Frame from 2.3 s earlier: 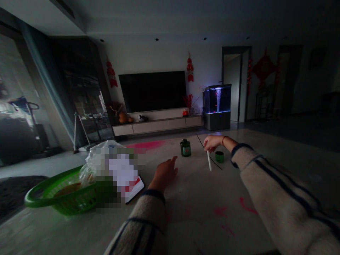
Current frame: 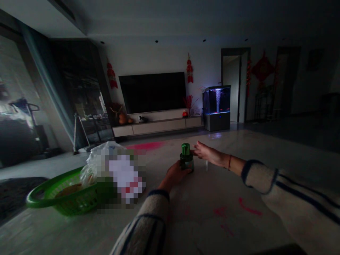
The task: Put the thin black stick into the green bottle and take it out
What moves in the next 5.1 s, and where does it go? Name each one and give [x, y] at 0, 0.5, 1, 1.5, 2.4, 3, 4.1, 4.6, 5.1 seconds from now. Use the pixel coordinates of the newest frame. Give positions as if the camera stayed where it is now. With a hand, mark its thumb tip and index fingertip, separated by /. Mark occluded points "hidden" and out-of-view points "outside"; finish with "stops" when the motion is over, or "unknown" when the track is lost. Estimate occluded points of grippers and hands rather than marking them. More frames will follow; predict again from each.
thin black stick: hidden [212, 159] [212, 159] [205, 159] [202, 160] stops
short white stick: hidden [204, 150] [205, 149] [205, 159] [200, 160] stops
left hand: [190, 171]/[185, 163] [190, 171]/[186, 162] [190, 171]/[186, 163] [187, 166]/[181, 158] [174, 153]/[171, 162] [174, 144]/[173, 164] [170, 155]/[173, 159] [172, 155]/[174, 160] [169, 158]/[171, 161]
right hand: [198, 142]/[188, 146] [201, 136]/[196, 142] [202, 139]/[200, 143] [204, 161]/[205, 163] [205, 152]/[204, 155] [209, 136]/[216, 153] [186, 143]/[189, 138] [181, 149]/[184, 147] [183, 151]/[185, 148]

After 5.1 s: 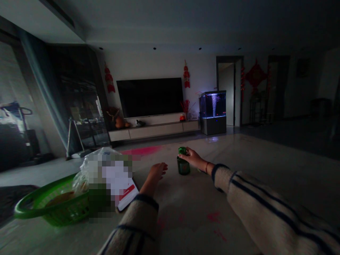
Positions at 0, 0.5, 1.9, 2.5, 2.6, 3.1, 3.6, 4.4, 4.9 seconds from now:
green bottle: [184, 166] [185, 169] [187, 171] [189, 173] [189, 174] [186, 173] [182, 169] [181, 167] [185, 168]
shiny green bottle cap: [182, 152] [184, 154] [186, 159] [188, 158] [187, 159] [185, 157] [184, 153] [183, 150] [191, 154]
left hand: [165, 164]/[167, 167] [166, 165]/[168, 167] [197, 181]/[182, 160] [198, 172]/[187, 164] [198, 172]/[187, 165] [193, 170]/[183, 166] [190, 167]/[183, 163] [188, 163]/[177, 157] [193, 169]/[182, 161]
right hand: [179, 156]/[181, 154] [181, 159]/[182, 155] [192, 148]/[189, 148] [196, 144]/[193, 147] [196, 144]/[193, 147] [196, 146]/[192, 150] [195, 147]/[192, 150] [195, 147]/[192, 151] [186, 158]/[188, 156]

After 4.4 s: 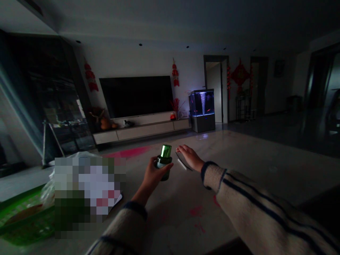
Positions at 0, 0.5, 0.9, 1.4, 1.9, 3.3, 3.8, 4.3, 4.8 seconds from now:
green bottle: [164, 168] [168, 168] [168, 167] [169, 164] [164, 161] [168, 165] stops
shiny green bottle cap: [166, 151] [173, 154] [174, 153] [175, 150] [165, 145] [173, 154] stops
left hand: [172, 163]/[162, 158] [177, 169]/[167, 162] [176, 168]/[168, 159] [177, 169]/[169, 159] [172, 162]/[165, 157] [175, 172]/[169, 161] stops
right hand: [179, 146]/[177, 151] [170, 159]/[172, 156] [170, 157]/[172, 155] [171, 154]/[172, 151] [181, 141]/[179, 143] [174, 151]/[174, 149] [176, 149]/[174, 143] [174, 151]/[178, 146] [178, 148]/[178, 145]

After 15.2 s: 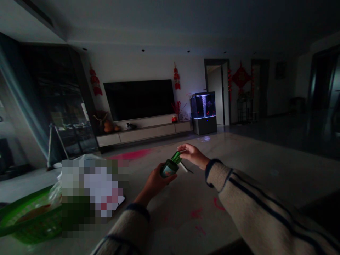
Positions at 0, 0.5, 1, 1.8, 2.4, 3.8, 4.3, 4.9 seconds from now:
shiny green bottle cap: [177, 157] [177, 157] [177, 156] [185, 154] [184, 156] [205, 155] [208, 159] [208, 159]
right hand: [180, 156]/[179, 149] [177, 153]/[179, 151] [179, 153]/[179, 150] [184, 150]/[183, 149] [185, 156]/[186, 153] [205, 161]/[204, 153] [208, 164]/[205, 156] unknown

